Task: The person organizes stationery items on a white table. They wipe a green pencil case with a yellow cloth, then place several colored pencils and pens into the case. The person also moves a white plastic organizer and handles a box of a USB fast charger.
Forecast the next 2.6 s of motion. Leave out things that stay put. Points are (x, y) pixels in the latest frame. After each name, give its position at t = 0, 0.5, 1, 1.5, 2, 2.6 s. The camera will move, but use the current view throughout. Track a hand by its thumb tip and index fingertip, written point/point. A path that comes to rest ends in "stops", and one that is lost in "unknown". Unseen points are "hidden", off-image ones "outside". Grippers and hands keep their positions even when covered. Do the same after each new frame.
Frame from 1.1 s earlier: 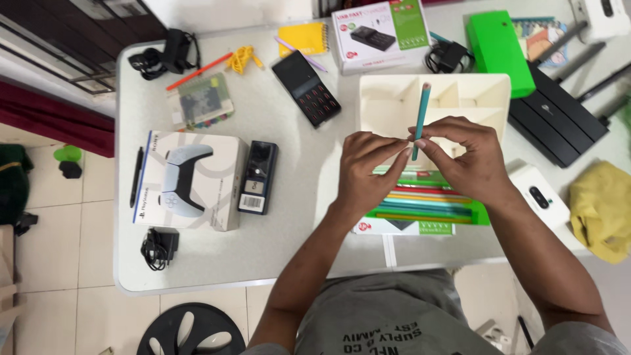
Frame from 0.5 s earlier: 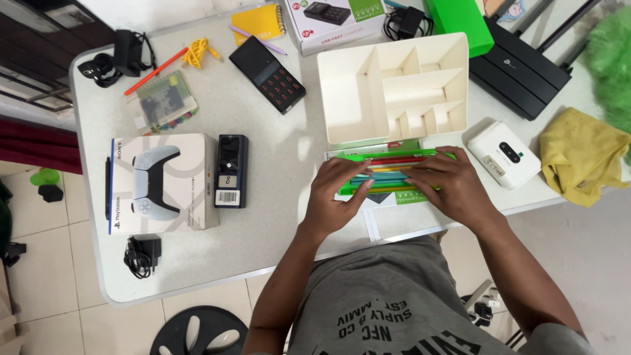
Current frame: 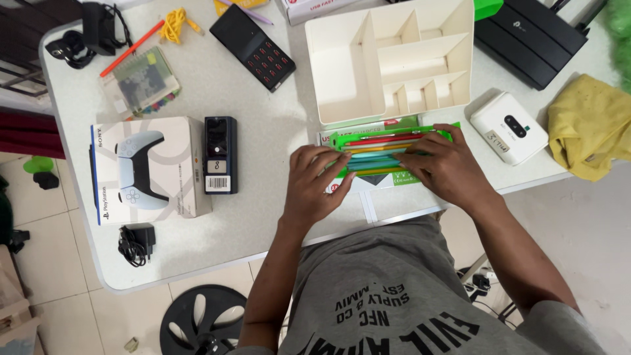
teal pencil: (377, 156) (376, 156) (382, 154) (386, 153) (406, 141) (406, 141)
left hand: (352, 174)/(349, 159) (386, 205)/(385, 185) (385, 200)/(382, 173) (398, 207)/(387, 163) (407, 144)/(403, 97) (385, 43)/(381, 8)
right hand: (405, 170)/(397, 159) (405, 171)/(401, 160) (409, 182)/(406, 166) (408, 178)/(406, 153) (432, 88)/(428, 74) (416, 2)/outside

